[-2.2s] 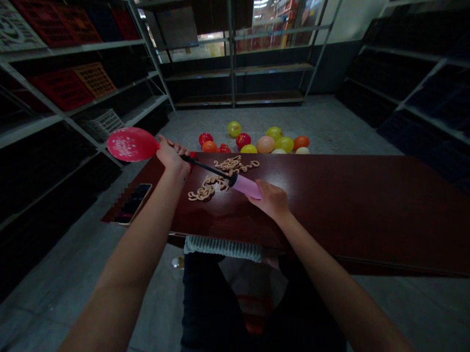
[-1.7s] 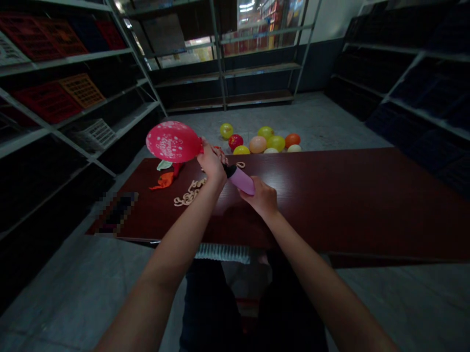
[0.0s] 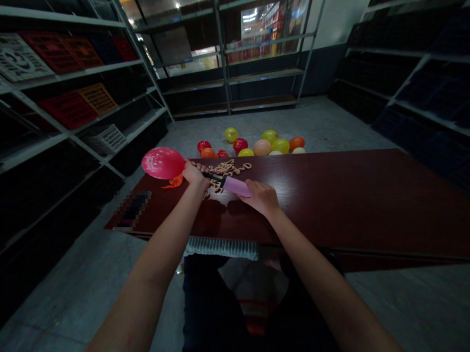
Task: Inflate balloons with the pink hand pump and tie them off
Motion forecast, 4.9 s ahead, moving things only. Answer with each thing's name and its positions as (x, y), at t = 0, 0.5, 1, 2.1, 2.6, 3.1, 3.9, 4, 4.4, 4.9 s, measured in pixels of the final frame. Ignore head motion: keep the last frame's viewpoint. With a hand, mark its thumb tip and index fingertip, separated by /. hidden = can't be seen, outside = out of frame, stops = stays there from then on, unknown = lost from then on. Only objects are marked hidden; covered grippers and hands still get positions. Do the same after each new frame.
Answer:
red Happy Birthday balloon: (163, 163) (124, 152) (186, 140) (127, 150) (187, 139) (144, 162) (178, 139) (178, 143) (141, 162) (106, 147)
pink hand pump: (234, 186) (237, 184) (246, 177) (241, 182) (247, 176) (234, 188) (244, 179) (242, 180) (233, 188) (236, 185)
left hand: (189, 159)/(193, 165) (152, 140)/(163, 154) (210, 134)/(218, 149) (159, 133)/(173, 150) (214, 138)/(221, 153) (176, 158)/(180, 166) (206, 142)/(214, 152) (208, 147)/(214, 156) (178, 158)/(182, 168) (150, 140)/(160, 152)
right hand: (241, 193)/(247, 186) (243, 193)/(248, 184) (248, 187)/(253, 180) (245, 192)/(250, 183) (248, 187)/(254, 181) (241, 196)/(246, 186) (246, 189)/(252, 180) (245, 189)/(250, 181) (238, 197)/(243, 187) (240, 195)/(245, 184)

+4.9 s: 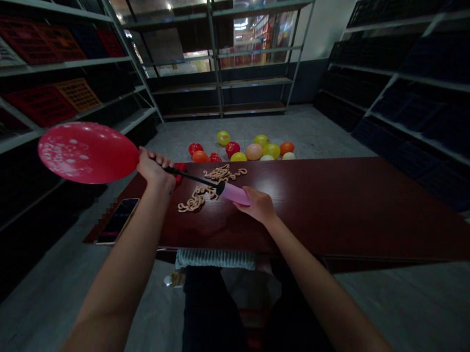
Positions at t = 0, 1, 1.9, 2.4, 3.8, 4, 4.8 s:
red Happy Birthday balloon: (88, 153) (146, 162) (120, 125) hidden hidden (133, 163) (153, 133)
pink hand pump: (233, 193) (230, 194) (242, 183) (233, 189) (232, 189) (227, 195) (240, 188)
left hand: (140, 144)/(151, 158) (182, 160)/(186, 169) (170, 117)/(184, 137) unknown
right hand: (236, 203)/(240, 191) (235, 202)/(241, 191) (241, 193)/(248, 185) (237, 199)/(243, 188) (235, 200)/(241, 189) (233, 206)/(237, 194) (238, 199)/(244, 187)

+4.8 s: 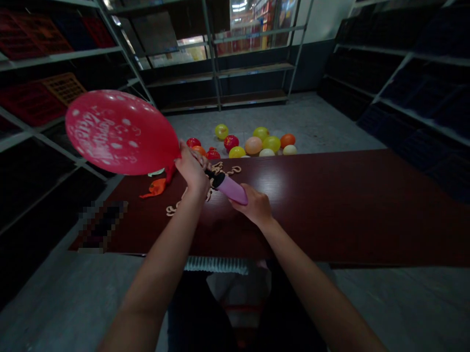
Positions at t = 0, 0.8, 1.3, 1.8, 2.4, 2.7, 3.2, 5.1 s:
red Happy Birthday balloon: (122, 133) (89, 185) (96, 157) (140, 156) (77, 186) (94, 189) (111, 186) (26, 180)
pink hand pump: (231, 189) (219, 198) (228, 189) (229, 190) (227, 214) (223, 210) (222, 208) (216, 198)
left hand: (177, 138)/(191, 156) (147, 169)/(150, 178) (154, 146)/(168, 159) (183, 157)/(191, 170) (131, 169)/(132, 180) (149, 167)/(159, 181) (162, 173)/(166, 185) (119, 163)/(126, 171)
right hand: (231, 200)/(237, 187) (226, 207)/(232, 193) (233, 199)/(239, 187) (231, 200)/(237, 188) (236, 224)/(239, 206) (229, 220)/(237, 205) (229, 222)/(237, 199) (227, 205)/(229, 196)

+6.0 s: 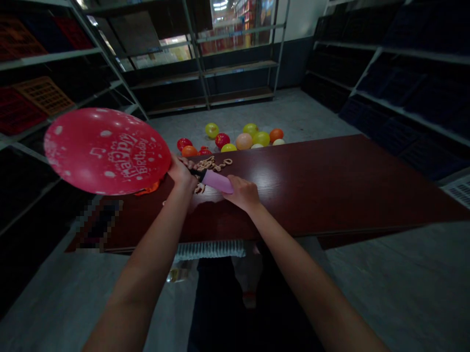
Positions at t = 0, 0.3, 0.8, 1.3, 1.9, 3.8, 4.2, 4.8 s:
red Happy Birthday balloon: (107, 152) (83, 181) (35, 157) (134, 133) hidden outside (65, 111) (49, 172)
pink hand pump: (216, 181) (212, 188) (215, 183) (221, 177) (209, 191) (206, 191) (217, 178) (206, 187)
left hand: (172, 150)/(179, 160) (139, 164)/(143, 171) (101, 142)/(118, 153) (180, 140)/(189, 151) unknown
right hand: (224, 190)/(227, 182) (221, 194)/(225, 186) (222, 191)/(227, 183) (225, 187)/(231, 181) (217, 197)/(223, 189) (215, 198)/(220, 190) (221, 188)/(226, 181) (215, 194)/(220, 186)

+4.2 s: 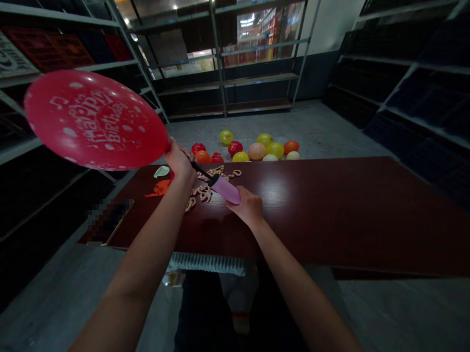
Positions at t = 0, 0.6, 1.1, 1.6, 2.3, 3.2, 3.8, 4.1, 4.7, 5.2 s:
red Happy Birthday balloon: (96, 120) (77, 171) (15, 167) (153, 117) hidden (141, 127) (46, 194) (22, 160) (136, 112) (66, 176)
pink hand pump: (225, 190) (212, 197) (214, 198) (230, 187) (212, 201) (227, 186) (210, 203) (217, 197) (226, 185) (213, 200)
left hand: (170, 135)/(179, 151) (155, 164)/(160, 172) (114, 154)/(125, 165) (201, 145)/(204, 157) unknown
right hand: (228, 199)/(234, 193) (221, 205)/(227, 197) (223, 206)/(228, 197) (231, 197)/(238, 193) (220, 210)/(224, 200) (227, 198)/(236, 192) (219, 210)/(225, 201) (224, 206)/(230, 196) (227, 198)/(236, 192) (219, 209)/(225, 198)

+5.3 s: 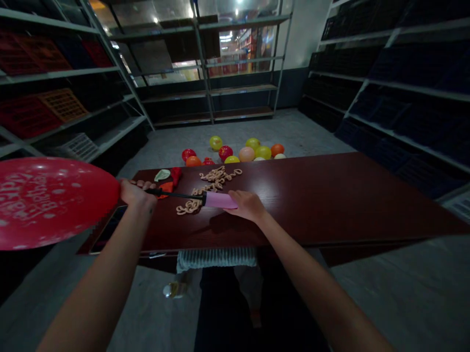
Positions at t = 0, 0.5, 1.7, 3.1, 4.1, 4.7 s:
red Happy Birthday balloon: (51, 202) (75, 124) (42, 219) (65, 166) (90, 189) (128, 192)
pink hand pump: (218, 200) (232, 186) (217, 203) (223, 194) (235, 190) (276, 207)
left hand: (133, 178)/(134, 184) (146, 125)/(161, 142) (125, 186)/(128, 193) (148, 159)/(157, 168) (163, 155)/(183, 174) (182, 176)/(188, 186)
right hand: (225, 208)/(229, 197) (232, 198)/(236, 190) (225, 210)/(227, 197) (228, 204)/(233, 193) (243, 200)/(248, 185) (284, 212)/(283, 199)

